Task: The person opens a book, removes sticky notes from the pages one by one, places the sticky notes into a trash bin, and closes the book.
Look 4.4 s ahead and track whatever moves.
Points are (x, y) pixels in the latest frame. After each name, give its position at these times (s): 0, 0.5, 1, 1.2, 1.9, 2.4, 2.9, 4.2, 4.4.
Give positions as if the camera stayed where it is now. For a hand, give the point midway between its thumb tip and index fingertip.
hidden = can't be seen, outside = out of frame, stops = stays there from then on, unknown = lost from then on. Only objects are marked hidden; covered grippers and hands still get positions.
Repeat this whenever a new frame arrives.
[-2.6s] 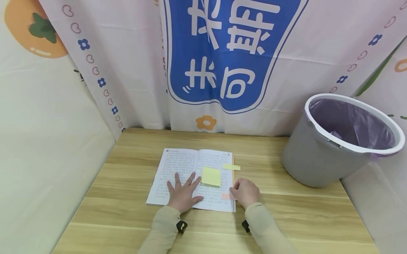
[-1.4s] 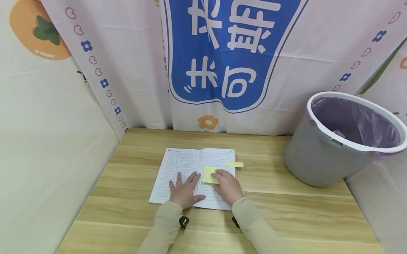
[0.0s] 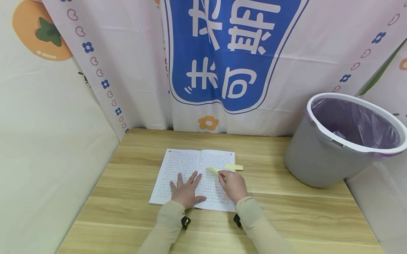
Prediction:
square yellow sticky note: (214, 171) (214, 170) (216, 168) (217, 167) (229, 159) (268, 140) (331, 116) (347, 120) (340, 134)
right hand: (212, 174) (213, 173) (215, 170) (217, 168) (229, 161) (272, 144) (339, 120) (350, 123) (346, 124)

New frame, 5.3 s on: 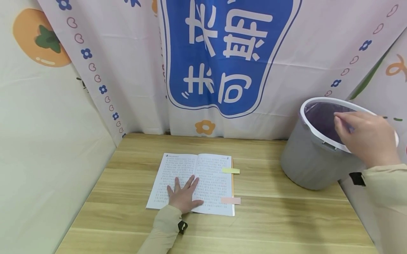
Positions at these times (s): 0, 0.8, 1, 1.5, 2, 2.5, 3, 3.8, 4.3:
right hand: (330, 117) (278, 150) (265, 161) (245, 180) (232, 178) (227, 172) (227, 172) (229, 170) (228, 167)

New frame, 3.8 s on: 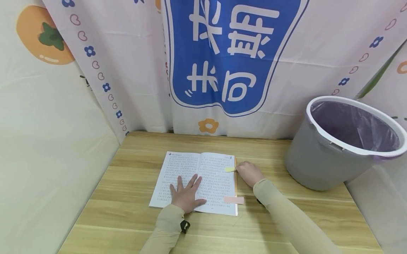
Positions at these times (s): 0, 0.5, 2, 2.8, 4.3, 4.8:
narrow yellow sticky tab: (232, 169) (233, 168) (263, 134) (324, 116) hidden hidden
right hand: (232, 170) (231, 167) (265, 137) (325, 121) (347, 124) (311, 146)

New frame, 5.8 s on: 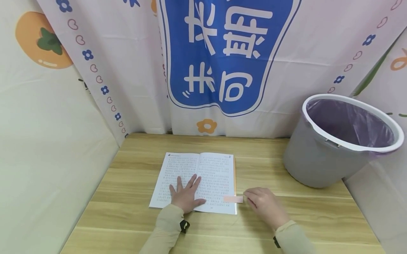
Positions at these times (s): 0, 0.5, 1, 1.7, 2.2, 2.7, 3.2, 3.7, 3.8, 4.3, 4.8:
narrow pink sticky tab: (233, 199) (232, 199) (231, 199) (231, 199) (231, 199) (231, 198) (234, 193) (262, 174) (269, 170) (304, 146) (342, 120)
right hand: (239, 196) (231, 203) (230, 202) (231, 203) (232, 201) (232, 199) (235, 194) (260, 176) (267, 172) (308, 148) (347, 121)

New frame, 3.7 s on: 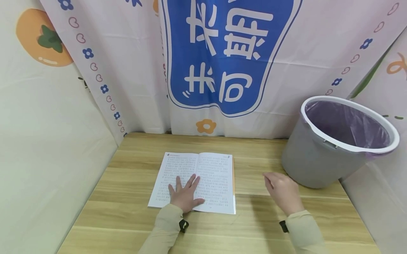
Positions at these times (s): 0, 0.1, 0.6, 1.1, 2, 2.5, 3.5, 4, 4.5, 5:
narrow pink sticky tab: (261, 174) (268, 170) (303, 147) (340, 121) (337, 123) hidden hidden hidden hidden hidden
right hand: (259, 176) (266, 172) (307, 149) (345, 123) (342, 127) (342, 125) (243, 183) (231, 183) (233, 180) (230, 184)

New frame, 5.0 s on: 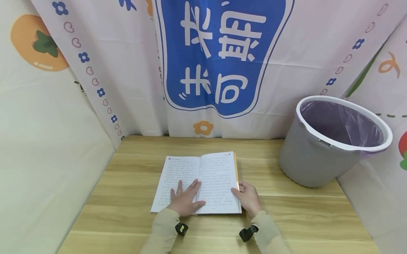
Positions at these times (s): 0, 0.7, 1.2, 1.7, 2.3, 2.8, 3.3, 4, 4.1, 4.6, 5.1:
paperback book with orange and white cover: (198, 183) (206, 185) (202, 184) (191, 185) (187, 183) (187, 186) stops
left hand: (197, 191) (165, 187) (164, 187) (164, 188) (162, 185) (163, 184) (167, 186) stops
right hand: (227, 185) (234, 181) (221, 178) (201, 173) (180, 184) (183, 200) (183, 200) (202, 181) (205, 180) (206, 181) (200, 185)

